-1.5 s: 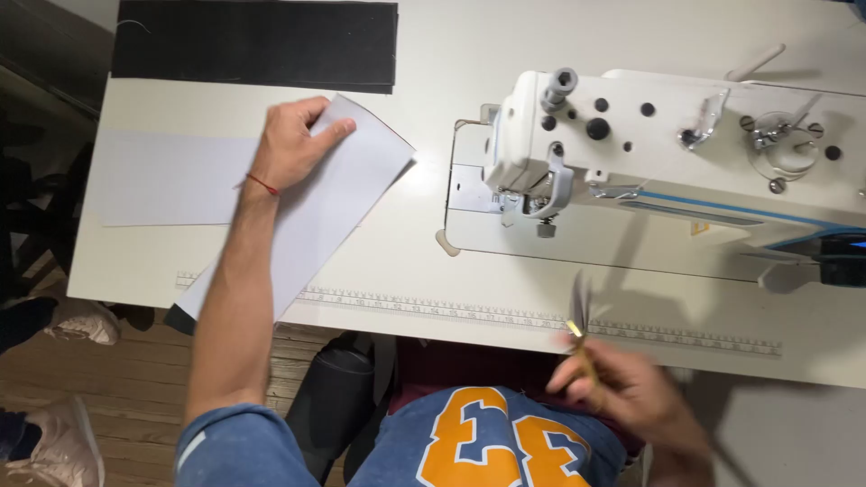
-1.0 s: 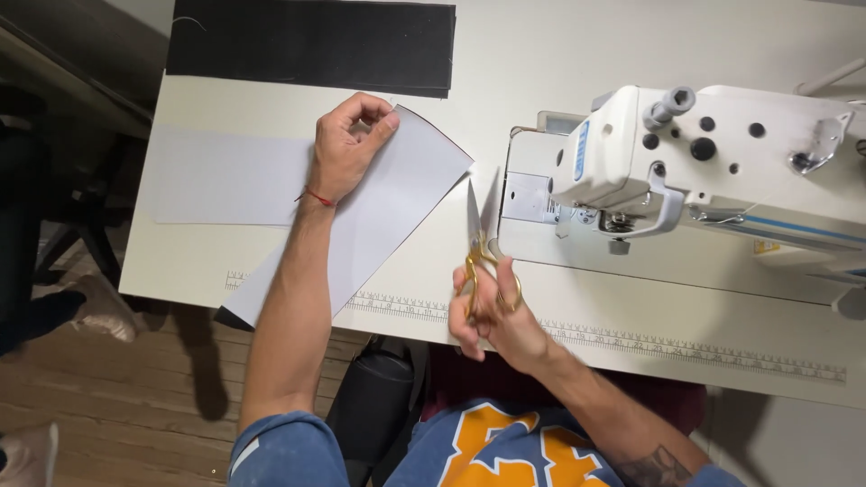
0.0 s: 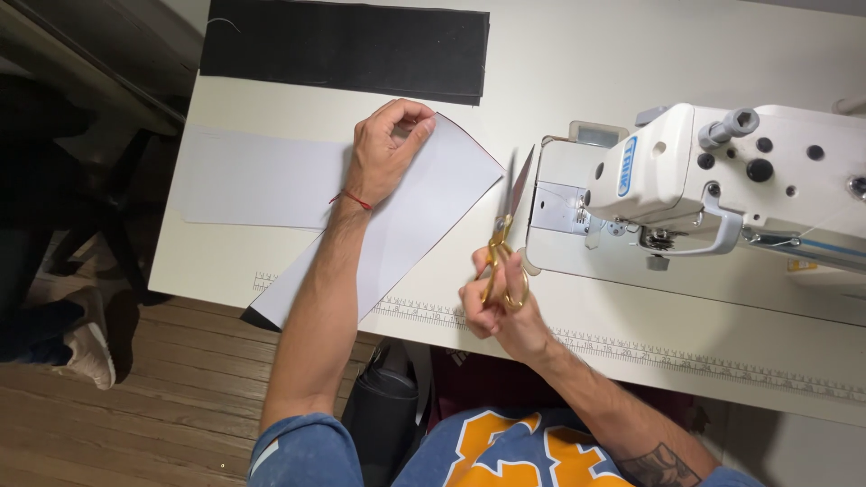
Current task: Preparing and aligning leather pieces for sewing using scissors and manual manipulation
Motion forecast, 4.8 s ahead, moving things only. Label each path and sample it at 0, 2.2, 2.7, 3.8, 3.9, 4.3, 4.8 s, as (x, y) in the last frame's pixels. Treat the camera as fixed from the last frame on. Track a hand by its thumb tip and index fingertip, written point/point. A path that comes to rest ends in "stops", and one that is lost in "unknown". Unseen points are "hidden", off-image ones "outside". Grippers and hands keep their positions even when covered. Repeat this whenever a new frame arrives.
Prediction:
gold-handled scissors: (503, 233) hidden (735, 325) stops
joined black and white leather strip: (403, 216) (381, 228) (332, 252) (454, 458) (467, 455) (488, 439) (342, 431)
single white strip: hidden hidden hidden (284, 187) (276, 184) (342, 177) (308, 374)
left hand: (433, 121)/(436, 117) (292, 337)/(308, 310) (191, 299)/(192, 287) (408, 222)/(401, 143) (403, 216)/(400, 148) (331, 166)/(314, 156) outside/(336, 449)

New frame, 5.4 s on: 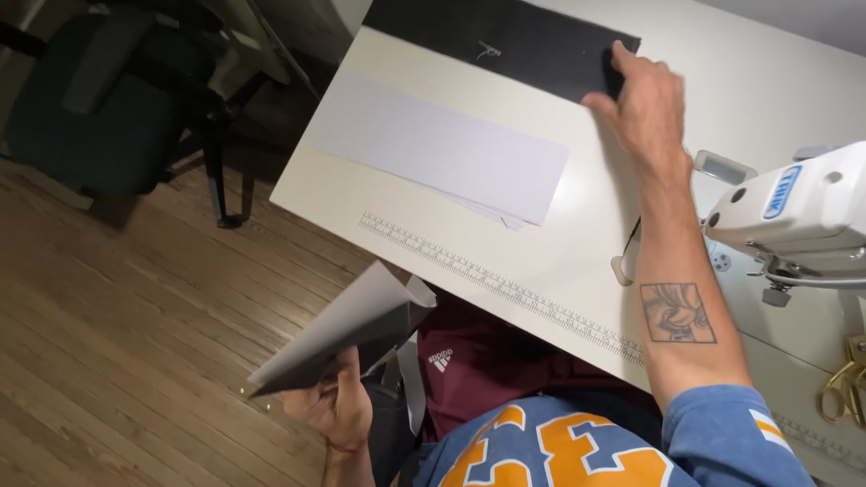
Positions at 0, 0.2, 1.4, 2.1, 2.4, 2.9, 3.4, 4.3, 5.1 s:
joined black and white leather strip: (359, 341) (359, 336) (364, 330) (369, 324) (371, 321) (388, 315) (409, 323) (482, 342) (480, 348)
single white strip: (345, 318) (346, 311) (348, 304) (354, 300) (353, 296) (378, 288) (406, 297) (420, 284) (415, 294)
stack of black leather strips: (501, 43) (501, 45) (507, 62) (502, 62) (508, 57) (514, 74) (510, 73) (523, 81) (523, 81)
left hand: (347, 345)/(333, 343) (351, 342)/(335, 338) (350, 335)/(335, 333) (357, 333)/(334, 324) (359, 331)/(336, 318) (376, 327)/(367, 326) (394, 330)/(381, 371) (464, 333)/(451, 348) (457, 339)/(451, 351)
right hand: (581, 94)/(619, 46) (564, 104)/(603, 59) (612, 46)/(627, 54) (617, 66)/(624, 33) (618, 65)/(649, 56) (629, 120)/(627, 109) (639, 68)/(641, 89) (522, 225)/(524, 167) (540, 205)/(526, 193)

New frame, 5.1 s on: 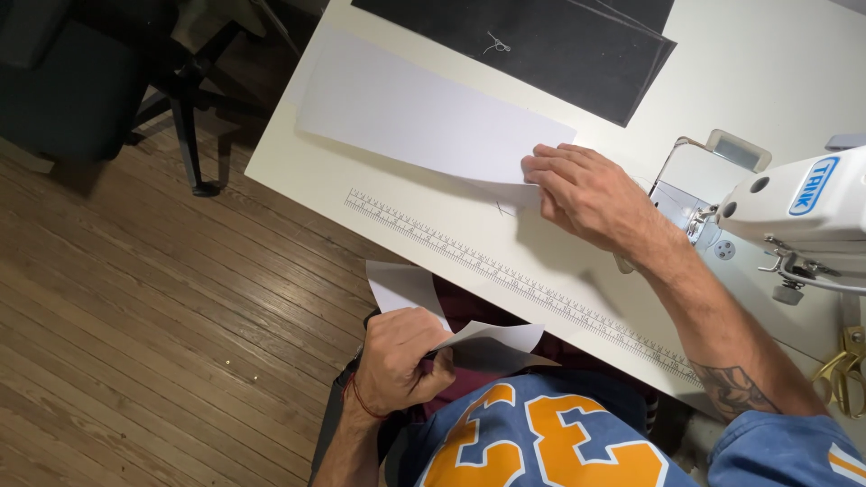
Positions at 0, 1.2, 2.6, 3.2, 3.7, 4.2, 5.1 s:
joined black and white leather strip: (476, 349) (483, 351) (481, 360) (485, 364) (491, 373) (474, 311) (583, 375)
single white strip: (406, 291) (406, 296) (407, 301) (408, 307) (410, 314) (489, 267) hidden
stack of white strips: (430, 111) (423, 112) (414, 105) (415, 104) (412, 106) (423, 110) (423, 110)
left hand: (452, 340)/(445, 351) (453, 345)/(451, 355) (448, 352)/(451, 364) (449, 357)/(456, 366) (454, 364)/(458, 375) (432, 325)/(447, 319) (516, 367)/(491, 347)
right hand: (541, 190)/(527, 176) (534, 169)/(528, 159) (520, 194)/(512, 178) (521, 187)/(520, 165) (500, 224)/(509, 163) (540, 282)/(525, 233) (663, 368)/(643, 329)

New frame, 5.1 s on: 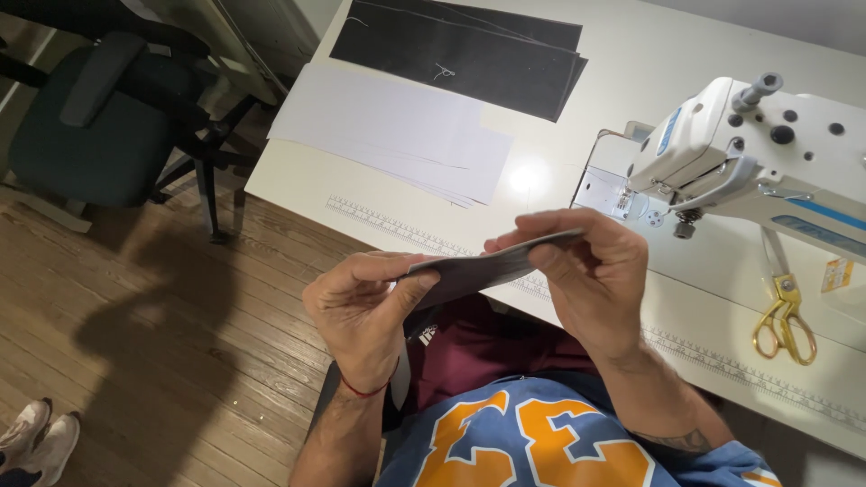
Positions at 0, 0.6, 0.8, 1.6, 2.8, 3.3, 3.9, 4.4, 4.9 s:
joined black and white leather strip: (480, 271) (477, 268) (472, 267) (409, 289) (466, 211) (466, 209) (474, 191) stops
left hand: (434, 276)/(413, 260) (426, 276)/(394, 269) (420, 270)/(395, 265) (351, 269)/(342, 265) (612, 223)/(601, 214) (602, 217)/(599, 212) (604, 207)/(600, 202) stops
right hand: (530, 249)/(517, 226) (530, 250)/(531, 232) (534, 243)/(536, 228) (467, 291)/(473, 279) (594, 286)/(597, 274) (595, 292)/(590, 282) (597, 282)/(597, 265) stops

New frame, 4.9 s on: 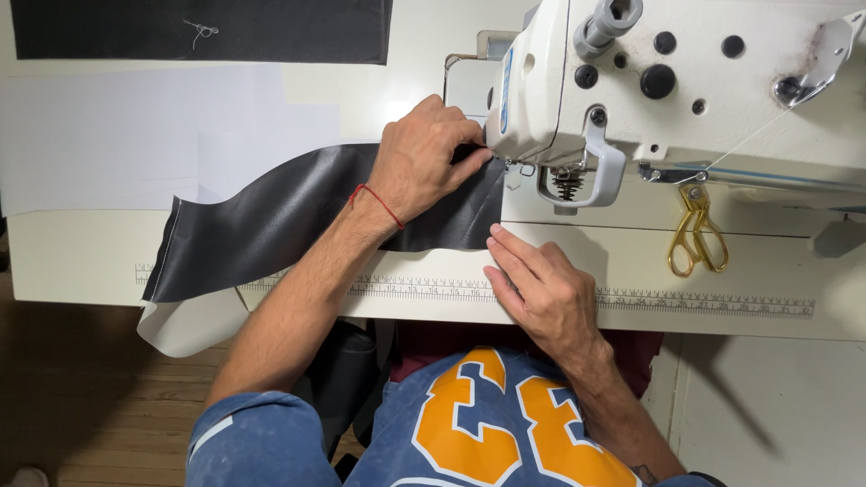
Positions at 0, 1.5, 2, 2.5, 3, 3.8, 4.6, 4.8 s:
joined black and white leather strip: (314, 203) (301, 199) (300, 196) (302, 201) (320, 206) (331, 206) (317, 201) (311, 205)
left hand: (483, 154)/(476, 150) (483, 208)/(484, 147) (480, 211)/(483, 152) (481, 211)/(482, 151) (477, 249)/(479, 228) (476, 250)/(477, 249) (476, 245)/(483, 192) (473, 245)/(483, 180)
right hand: (492, 264)/(490, 241) (780, 264)/(830, 234) (775, 263)/(800, 231) (719, 281)/(746, 273) (508, 277)/(501, 254) (503, 277)/(496, 250) (494, 284)/(479, 254) (491, 282)/(478, 252)

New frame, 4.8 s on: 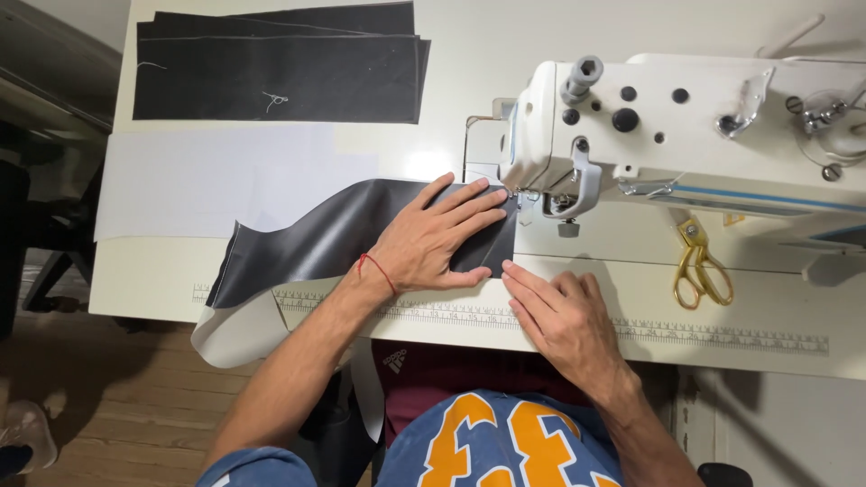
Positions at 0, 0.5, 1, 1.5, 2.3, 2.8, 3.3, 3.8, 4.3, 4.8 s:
joined black and white leather strip: (355, 230) (358, 223) (361, 214) (358, 199) (353, 174) (339, 170) (342, 161) (344, 154) (345, 149) (327, 153)
left hand: (493, 269)/(502, 212) (496, 265)/(509, 203) (497, 255)/(511, 192) (501, 233)/(513, 171) (499, 206)/(510, 160) (498, 200)/(517, 144) (500, 193)/(514, 141) (498, 183)/(508, 138) (496, 181)/(507, 133) (496, 138)/(504, 75)
right hand: (510, 302)/(498, 275) (519, 291)/(507, 271) (521, 277)/(508, 258) (527, 257)/(513, 239) (522, 232)/(515, 212) (622, 263)/(619, 243) (754, 288)/(797, 268) (755, 290)/(823, 267) (757, 293)/(818, 268) (694, 301)/(706, 306)

